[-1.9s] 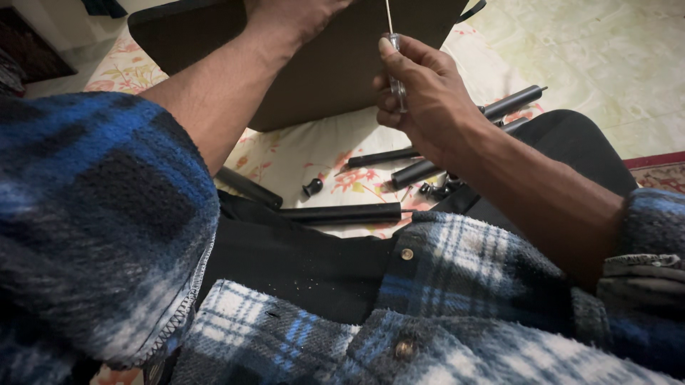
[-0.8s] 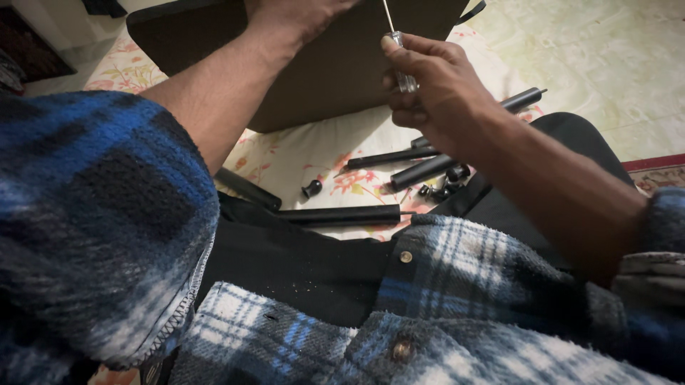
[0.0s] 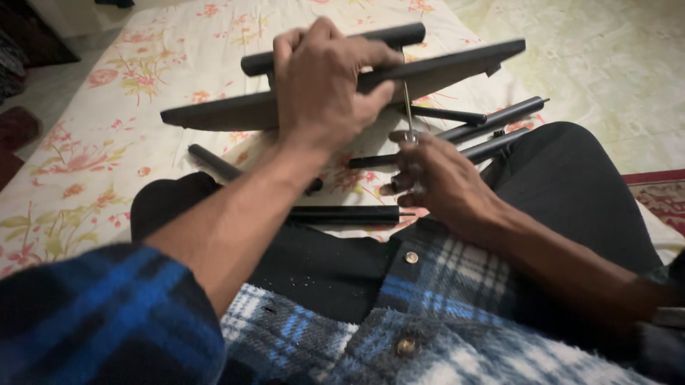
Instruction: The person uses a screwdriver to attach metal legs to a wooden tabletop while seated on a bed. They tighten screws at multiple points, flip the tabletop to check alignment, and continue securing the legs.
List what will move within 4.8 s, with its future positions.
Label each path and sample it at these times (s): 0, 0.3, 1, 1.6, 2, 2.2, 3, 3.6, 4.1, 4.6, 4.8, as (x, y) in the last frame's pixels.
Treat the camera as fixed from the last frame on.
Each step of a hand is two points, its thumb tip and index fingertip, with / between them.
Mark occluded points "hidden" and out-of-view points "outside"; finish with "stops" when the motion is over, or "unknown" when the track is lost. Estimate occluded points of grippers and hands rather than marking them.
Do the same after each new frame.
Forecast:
wooden tabletop with black rail: (348, 88) (350, 108) (353, 139) (348, 132) (346, 140) (348, 146) (353, 138) (351, 130) (358, 125) (359, 131) (359, 134)
clear-handled screwdriver: (411, 139) (413, 159) (413, 196) (414, 186) (415, 193) (413, 201) (417, 192) (421, 182) (423, 179) (427, 183) (422, 188)
left hand: (393, 83)/(393, 58) (396, 108)/(400, 87) (387, 160)/(383, 98) (380, 143)/(375, 91) (382, 161)/(375, 110) (389, 172)/(376, 120) (390, 157)/(371, 112) (389, 148)/(352, 111) (402, 140)/(361, 109) (403, 148)/(366, 110) (402, 149)/(370, 109)
right hand: (410, 143)/(390, 141) (403, 164)/(391, 174) (408, 218)/(391, 208) (414, 220)/(413, 206) (405, 234)/(430, 225) (409, 241)/(410, 224) (417, 236)/(414, 230) (420, 220)/(434, 212) (421, 218)/(421, 208) (424, 217)/(414, 203) (414, 226)/(427, 215)

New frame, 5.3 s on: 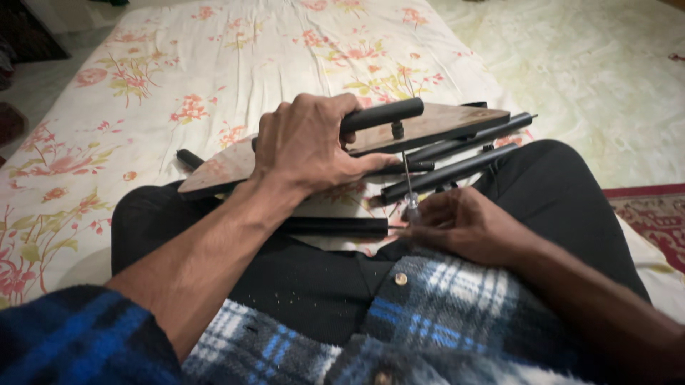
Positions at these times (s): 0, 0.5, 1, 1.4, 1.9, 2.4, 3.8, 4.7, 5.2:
wooden tabletop with black rail: (348, 143) (343, 139) (336, 124) (329, 128) (330, 131) (336, 146) (334, 135) stops
clear-handled screwdriver: (412, 200) (407, 200) (407, 175) (421, 175) (396, 188) (395, 203) (405, 190) (401, 187) (399, 183)
left hand: (392, 168)/(362, 125) (390, 168)/(356, 129) (378, 138)/(344, 98) (363, 140)/(330, 107) (372, 149)/(339, 112) (377, 171)/(339, 138) (377, 154)/(342, 114) (377, 151)/(339, 113) (378, 145)/(342, 105)
right hand: (407, 237)/(406, 227) (396, 232)/(401, 221) (410, 211)/(394, 204) (417, 223)/(433, 213) (387, 230)/(399, 215) (389, 236)/(379, 203) (398, 230)/(408, 220) (397, 228)/(394, 207) (394, 227)/(400, 207)

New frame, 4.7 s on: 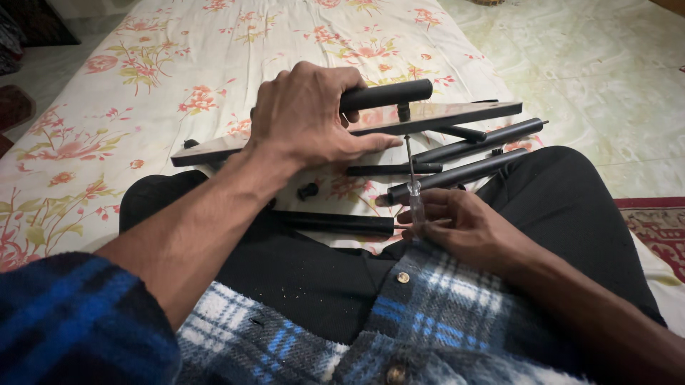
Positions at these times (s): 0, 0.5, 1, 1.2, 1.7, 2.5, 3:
wooden tabletop with black rail: (349, 128) (351, 128) (346, 112) (347, 109) (345, 98) (351, 99) (350, 135)
clear-handled screwdriver: (413, 187) (412, 183) (410, 171) (417, 166) (469, 160) (501, 98) (491, 124)
left hand: (392, 149)/(355, 109) (393, 143)/(358, 102) (389, 127)/(352, 84) (389, 121)/(351, 80) (392, 111)/(386, 46) (378, 107)/(387, 47) (375, 143)/(380, 98)
right hand: (408, 228)/(405, 207) (404, 227)/(411, 207) (403, 207)/(415, 193) (404, 198)/(406, 187) (414, 164)/(419, 165) (412, 112)/(409, 127) (415, 151)/(401, 151)

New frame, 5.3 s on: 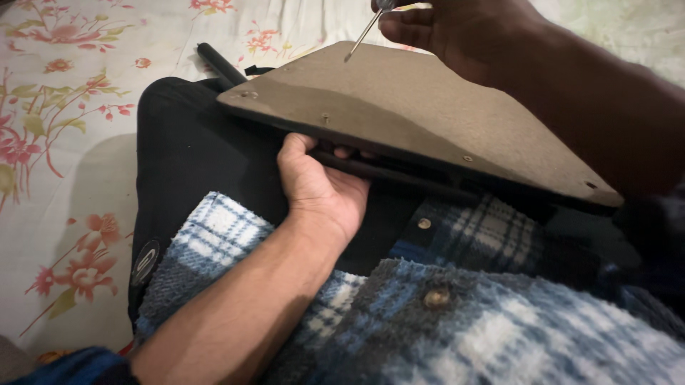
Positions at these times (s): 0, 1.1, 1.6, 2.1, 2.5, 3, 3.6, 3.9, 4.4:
wooden tabletop with black rail: (412, 118) (413, 110) (423, 117) (425, 122) (426, 122) (430, 118) (449, 109) (437, 119) (432, 121)
clear-handled screwdriver: (379, 13) (343, 39) (348, 46) (362, 39) (351, 46) (355, 35) (377, 67) (371, 74) (364, 78)
left hand: (314, 126)/(322, 131) (322, 133)/(333, 134) (326, 141)/(339, 135) (328, 143)/(341, 139) (327, 146)/(342, 139) (329, 145)/(349, 138) (350, 153)/(339, 103) (349, 189)/(356, 120) (335, 181)/(359, 131)
right hand: outside (399, 2)/outside outside outside outside outside (380, 6)/outside (374, 11)/outside (364, 40)/(384, 16)

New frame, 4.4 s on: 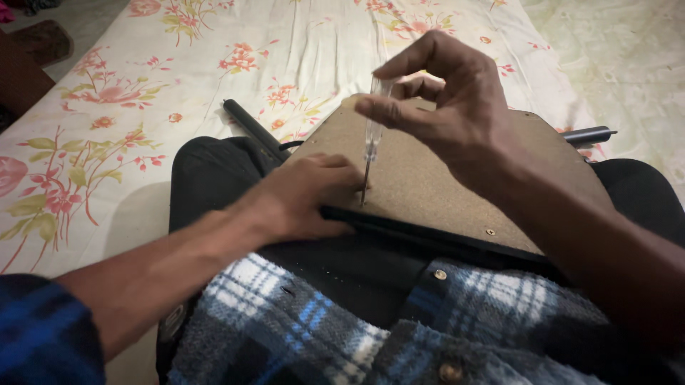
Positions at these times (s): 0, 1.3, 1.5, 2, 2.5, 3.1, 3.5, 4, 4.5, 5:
wooden tabletop with black rail: (437, 175) (443, 177) (446, 175) (446, 175) (448, 170) (448, 170) (448, 170) (448, 170) (448, 169) (451, 164)
clear-handled screwdriver: (371, 142) (372, 140) (375, 139) (375, 136) (452, 70) (441, 150) (467, 137) (629, 117) hidden hidden
small metal screw: (362, 203) (367, 196) (367, 192) (369, 183) (371, 173) (383, 155) (399, 146) (568, 124) hidden hidden
left hand: (347, 232)/(369, 184) (372, 210)/(371, 196) (372, 206)/(361, 194) (381, 198)/(354, 199) (384, 157)/(357, 132) (377, 133)/(351, 130) (376, 144)/(354, 145) (347, 188)/(377, 239) (362, 198)/(364, 211) (370, 186)/(376, 179)
right hand: (370, 111)/(388, 91) (370, 96)/(365, 57) (355, 126)/(353, 107) (375, 117)/(363, 71) (491, 37)/(500, 10) (380, 170)/(400, 178) (416, 149)/(414, 156) (597, 131)/(603, 131) (599, 136)/(612, 135) (566, 143)/(585, 154)

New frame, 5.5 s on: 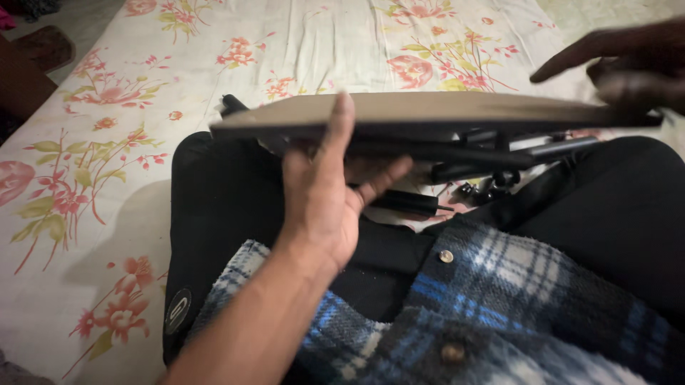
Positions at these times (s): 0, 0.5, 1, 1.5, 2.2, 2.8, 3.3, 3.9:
wooden tabletop with black rail: (433, 112) (405, 47) (393, 38) (388, 105) (396, 142) (399, 140) (384, 129) (387, 135)
clear-handled screwdriver: hidden hidden hidden hidden (524, 79) (511, 100) (497, 134) (493, 106)
left hand: (339, 99)/(344, 96) (365, 98)/(373, 100) (461, 171)/(420, 130) (439, 109)/(435, 103) (421, 174)/(428, 172) (423, 178)/(427, 183) (466, 189)/(443, 153) (406, 185)/(430, 184)
right hand: (564, 88)/(544, 81) (551, 23)/(542, 7) (551, 18)/(533, 13) (527, 110)/(525, 83) (538, 35)/(546, 0) (499, 71)/(521, 12) (507, 96)/(533, 84) (508, 51)/(518, 48)

